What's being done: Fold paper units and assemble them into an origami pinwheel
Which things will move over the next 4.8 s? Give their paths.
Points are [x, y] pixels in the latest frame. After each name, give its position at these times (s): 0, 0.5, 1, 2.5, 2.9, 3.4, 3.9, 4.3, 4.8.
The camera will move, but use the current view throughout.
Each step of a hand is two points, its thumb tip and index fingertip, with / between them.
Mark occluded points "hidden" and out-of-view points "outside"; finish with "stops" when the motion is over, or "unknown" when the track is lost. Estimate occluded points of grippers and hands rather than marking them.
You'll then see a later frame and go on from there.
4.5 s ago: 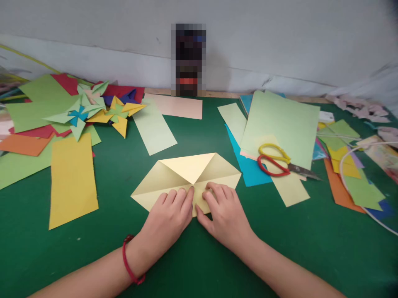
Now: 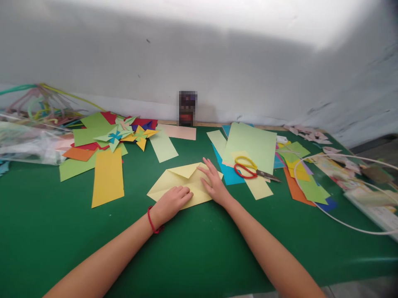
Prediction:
left hand: [187, 198]/[190, 197] [189, 205]/[193, 202] [184, 204]/[191, 198] [182, 186]/[181, 185] [181, 185]/[181, 184] [181, 185]/[181, 185] [183, 187]/[186, 186] [189, 187]/[187, 189] [183, 189]/[185, 187]
right hand: [204, 178]/[198, 168] [203, 190]/[197, 187] [200, 207]/[194, 189] [202, 182]/[206, 184] [203, 182]/[205, 185] [203, 182]/[206, 185] [202, 183]/[204, 181] [202, 182]/[203, 182] [207, 186]/[203, 181]

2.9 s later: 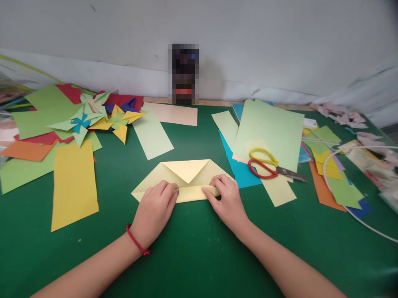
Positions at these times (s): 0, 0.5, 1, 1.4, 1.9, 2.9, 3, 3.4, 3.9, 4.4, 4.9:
pale yellow folded paper: [186, 181] [186, 182] [187, 181] [186, 181] [185, 182] [185, 182] [185, 182] [186, 182] [183, 185] [186, 198] [196, 215]
left hand: [177, 194]/[178, 191] [177, 195]/[178, 193] [180, 196]/[185, 192] [188, 195]/[185, 197] [180, 199]/[183, 193] [153, 207]/[173, 187] [151, 207]/[171, 187] [151, 205]/[165, 190] [181, 220]/[188, 210] [173, 219]/[187, 212] [178, 222]/[182, 235]
right hand: [207, 188]/[210, 192] [207, 188]/[210, 191] [206, 189]/[208, 186] [206, 189]/[207, 186] [212, 192]/[207, 185] [231, 196]/[210, 177] [232, 197]/[211, 177] [234, 189]/[220, 173] [226, 182]/[225, 166] [230, 181]/[220, 176] [217, 194]/[211, 185]

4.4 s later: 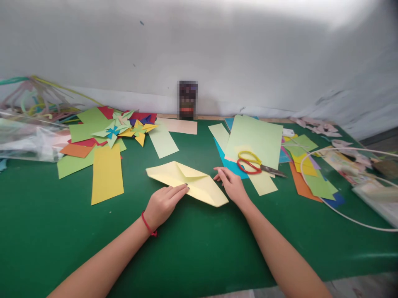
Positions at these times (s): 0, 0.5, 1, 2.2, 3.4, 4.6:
pale yellow folded paper: [188, 181] [195, 194] [192, 196] [190, 180] [189, 175] [189, 179]
left hand: [179, 196]/[188, 191] [182, 197]/[184, 205] [170, 184]/[178, 185] [179, 194]/[192, 187] [183, 183]/[187, 178] [187, 199]/[192, 192]
right hand: [220, 171]/[214, 170] [210, 179]/[207, 176] [214, 178]/[214, 162] [208, 191]/[202, 185] [200, 179]/[201, 182] [208, 193]/[201, 190]

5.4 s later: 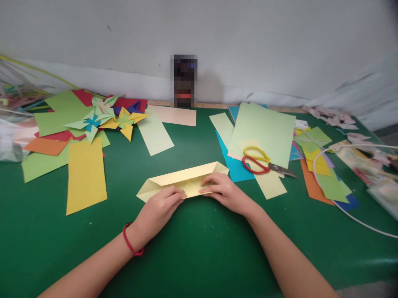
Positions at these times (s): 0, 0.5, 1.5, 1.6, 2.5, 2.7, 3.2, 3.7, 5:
pale yellow folded paper: [185, 181] [186, 180] [184, 179] [183, 180] [183, 181] [183, 181] [184, 182] [184, 183] [198, 190]
left hand: [181, 202]/[186, 200] [181, 189]/[185, 183] [181, 197]/[192, 188] [182, 199]/[192, 189] [201, 212]/[197, 190] [200, 211]/[196, 191] [198, 218]/[191, 191] [171, 226]/[161, 199] [189, 202]/[185, 203]
right hand: [207, 194]/[199, 194] [201, 182]/[205, 185] [202, 178]/[203, 177] [202, 179]/[202, 178] [215, 178]/[214, 185] [212, 178]/[210, 182] [211, 178]/[210, 179] [211, 179]/[209, 178] [213, 182]/[213, 170]

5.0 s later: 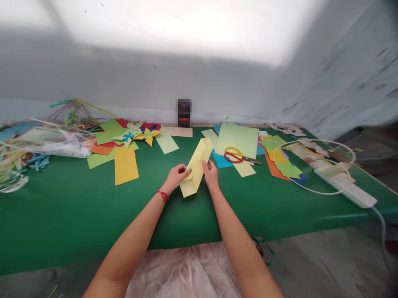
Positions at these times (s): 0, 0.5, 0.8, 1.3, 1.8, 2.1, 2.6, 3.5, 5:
pale yellow folded paper: [196, 167] [194, 175] [193, 178] [192, 177] [196, 183] [196, 188] [196, 183] [198, 184] [193, 186]
left hand: [191, 171]/[189, 175] [194, 172]/[196, 174] [196, 174]/[196, 172] [195, 169]/[198, 177] [201, 178]/[202, 187] [203, 186]/[199, 194] [201, 179]/[201, 187] [198, 174]/[207, 185] [202, 180]/[199, 185]
right hand: [205, 161]/[205, 159] [198, 165]/[199, 167] [197, 165]/[201, 170] [196, 165]/[201, 162] [203, 160]/[194, 160] [224, 158]/[220, 156] [207, 159]/[201, 156] [207, 160]/[201, 158] [218, 155]/[209, 152]

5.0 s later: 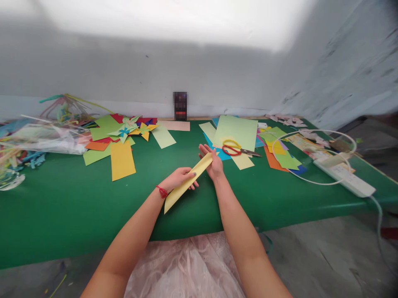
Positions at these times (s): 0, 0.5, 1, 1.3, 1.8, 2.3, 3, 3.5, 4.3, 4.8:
pale yellow folded paper: [190, 180] [189, 175] [188, 178] [189, 178] [197, 171] [202, 167] [201, 171] [190, 176] [186, 175] [186, 175]
left hand: [199, 173]/[196, 178] [195, 168]/[195, 171] [197, 169]/[197, 176] [200, 175]/[198, 179] [200, 180]/[199, 188] [198, 182]/[197, 191] [189, 163]/[197, 176] [195, 168]/[198, 179] [191, 169]/[196, 178] [192, 168]/[197, 173]
right hand: [214, 148]/[205, 145] [202, 153]/[196, 150] [191, 159]/[184, 160] [191, 158]/[184, 160] [204, 151]/[198, 151] [210, 150]/[205, 149] [206, 151]/[201, 151] [189, 163]/[185, 159] [230, 149]/[223, 145] [195, 159]/[191, 158]

